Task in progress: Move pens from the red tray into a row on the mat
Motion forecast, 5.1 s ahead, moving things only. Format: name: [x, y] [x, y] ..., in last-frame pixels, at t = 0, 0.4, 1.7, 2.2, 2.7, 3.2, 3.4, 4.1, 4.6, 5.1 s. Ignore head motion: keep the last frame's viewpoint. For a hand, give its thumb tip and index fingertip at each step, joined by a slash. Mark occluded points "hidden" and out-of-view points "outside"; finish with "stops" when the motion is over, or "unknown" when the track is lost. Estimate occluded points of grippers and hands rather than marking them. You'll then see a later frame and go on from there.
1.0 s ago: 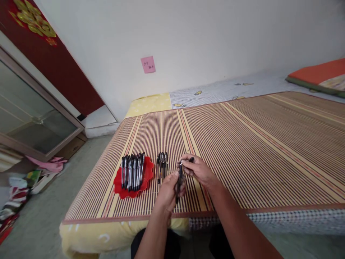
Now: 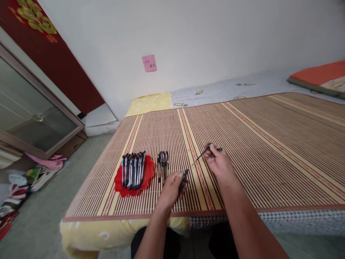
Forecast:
black gel pen: [182, 181] [176, 173] [180, 181] [177, 173] [172, 173] [169, 169] [164, 175] stops
clear and black pen cap: hidden hidden hidden hidden hidden hidden [180, 156] [177, 165] [171, 152] [170, 156]
left hand: [185, 172]/[185, 182] [186, 173]/[183, 176] [179, 185]/[183, 181] [177, 185]/[183, 181] [170, 182]/[176, 178] [181, 182]/[182, 184] [210, 209]/[204, 213] [180, 169]/[181, 176] [217, 202]/[212, 208] [221, 222]/[213, 226]
right hand: [208, 145]/[211, 148] [193, 150]/[193, 151] [179, 162]/[179, 163] [181, 159]/[180, 160] [176, 159]/[174, 160] [178, 158]/[177, 155] [182, 157]/[179, 154] [177, 162]/[178, 159] [171, 148]/[172, 146] [171, 153]/[171, 152]

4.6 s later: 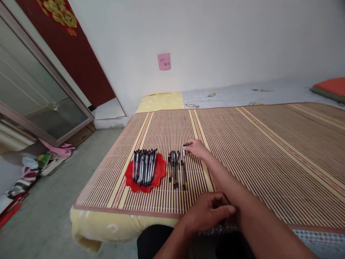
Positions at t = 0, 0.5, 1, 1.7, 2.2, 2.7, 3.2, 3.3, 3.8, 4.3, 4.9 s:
left hand: [240, 209]/[231, 215] [245, 232]/[231, 234] [247, 231]/[229, 234] [256, 252]/[234, 252] [253, 253]/[234, 250] [254, 252]/[235, 251] [253, 251]/[234, 250] [254, 251]/[234, 250] [256, 252]/[237, 250] [176, 166]/[198, 161] [186, 169]/[203, 164]
right hand: [183, 148]/[184, 146] [181, 153]/[182, 152] [181, 153]/[180, 151] [190, 169]/[187, 165] [188, 170]/[186, 167] [187, 169]/[185, 166] [188, 168]/[185, 166] [187, 168]/[186, 166] [191, 164]/[190, 163] [204, 152]/[195, 158] [216, 152]/[191, 159]

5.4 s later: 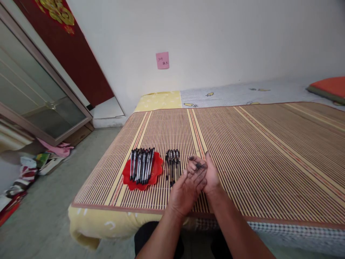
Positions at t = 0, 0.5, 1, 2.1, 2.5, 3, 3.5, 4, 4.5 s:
black gel pen: hidden hidden hidden [141, 157] [144, 153] [190, 169] [194, 165] [190, 168] [189, 168]
clear and black pen cap: hidden hidden hidden hidden hidden [193, 154] [199, 152] [206, 154] [203, 157]
left hand: [186, 170]/[200, 165] [183, 167]/[201, 165] [186, 170]/[188, 171] [149, 165]/[144, 167] [151, 160]/[148, 165] [194, 169]/[191, 172] [201, 168]/[194, 173] [196, 169]/[190, 171] [191, 169]/[187, 169]
right hand: [210, 150]/[192, 161] [209, 150]/[193, 159] [214, 147]/[204, 150] [212, 145]/[205, 149] [210, 146]/[204, 150] [197, 154]/[191, 156] [198, 154]/[196, 155] [201, 153]/[199, 157] [194, 158]/[194, 161]

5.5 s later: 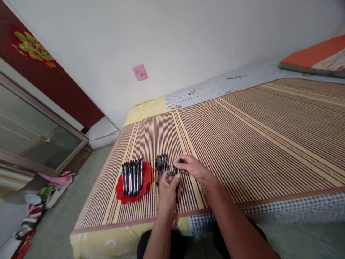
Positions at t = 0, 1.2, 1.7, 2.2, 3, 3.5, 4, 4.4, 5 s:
black gel pen: [176, 177] [178, 185] [179, 183] [167, 176] [170, 173] [165, 177] stops
clear and black pen cap: hidden hidden hidden hidden [180, 161] [180, 162] [182, 159] [182, 160] [173, 165]
left hand: [180, 172]/[176, 176] [180, 174]/[181, 179] [182, 178]/[180, 185] [170, 170]/[168, 172] [169, 177]/[171, 175] [173, 176]/[171, 172] [175, 193]/[176, 179] [177, 190]/[177, 179] [176, 172]/[176, 175]
right hand: [174, 164]/[176, 167] [177, 159]/[177, 160] [197, 143]/[199, 145] [179, 156]/[182, 156] [175, 165]/[175, 164] [179, 159]/[177, 156] [182, 157]/[181, 154] [182, 158]/[180, 155] [174, 166]/[173, 160]

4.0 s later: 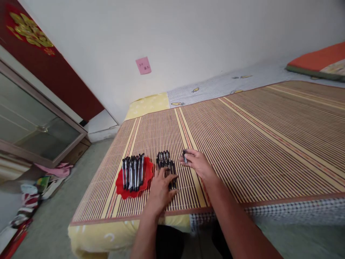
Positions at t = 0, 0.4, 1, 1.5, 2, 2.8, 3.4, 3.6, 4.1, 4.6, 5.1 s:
clear and black pen cap: [184, 156] [184, 157] [176, 162] [175, 165] [173, 150] [171, 154] stops
left hand: [176, 190]/[178, 176] [178, 187]/[179, 176] [179, 169]/[178, 172] [180, 171]/[176, 175] [203, 191]/[203, 193] stops
right hand: [184, 155]/[183, 151] [184, 155]/[183, 152] [177, 163]/[175, 157] [177, 163]/[177, 159] [174, 150]/[174, 147] [173, 153]/[172, 153] [173, 153]/[172, 153] [173, 153]/[172, 153] [173, 152]/[172, 152] [175, 149]/[169, 148] [174, 153]/[166, 151]

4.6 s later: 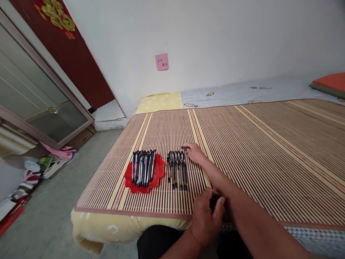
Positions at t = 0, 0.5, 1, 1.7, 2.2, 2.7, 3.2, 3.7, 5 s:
left hand: [221, 199]/[223, 204] [220, 197]/[222, 203] [221, 197]/[223, 204] outside outside outside outside outside outside
right hand: [187, 150]/[180, 148] [185, 154]/[177, 151] [185, 153]/[177, 151] outside/[200, 258] outside outside outside outside/[191, 250] outside/[191, 247]

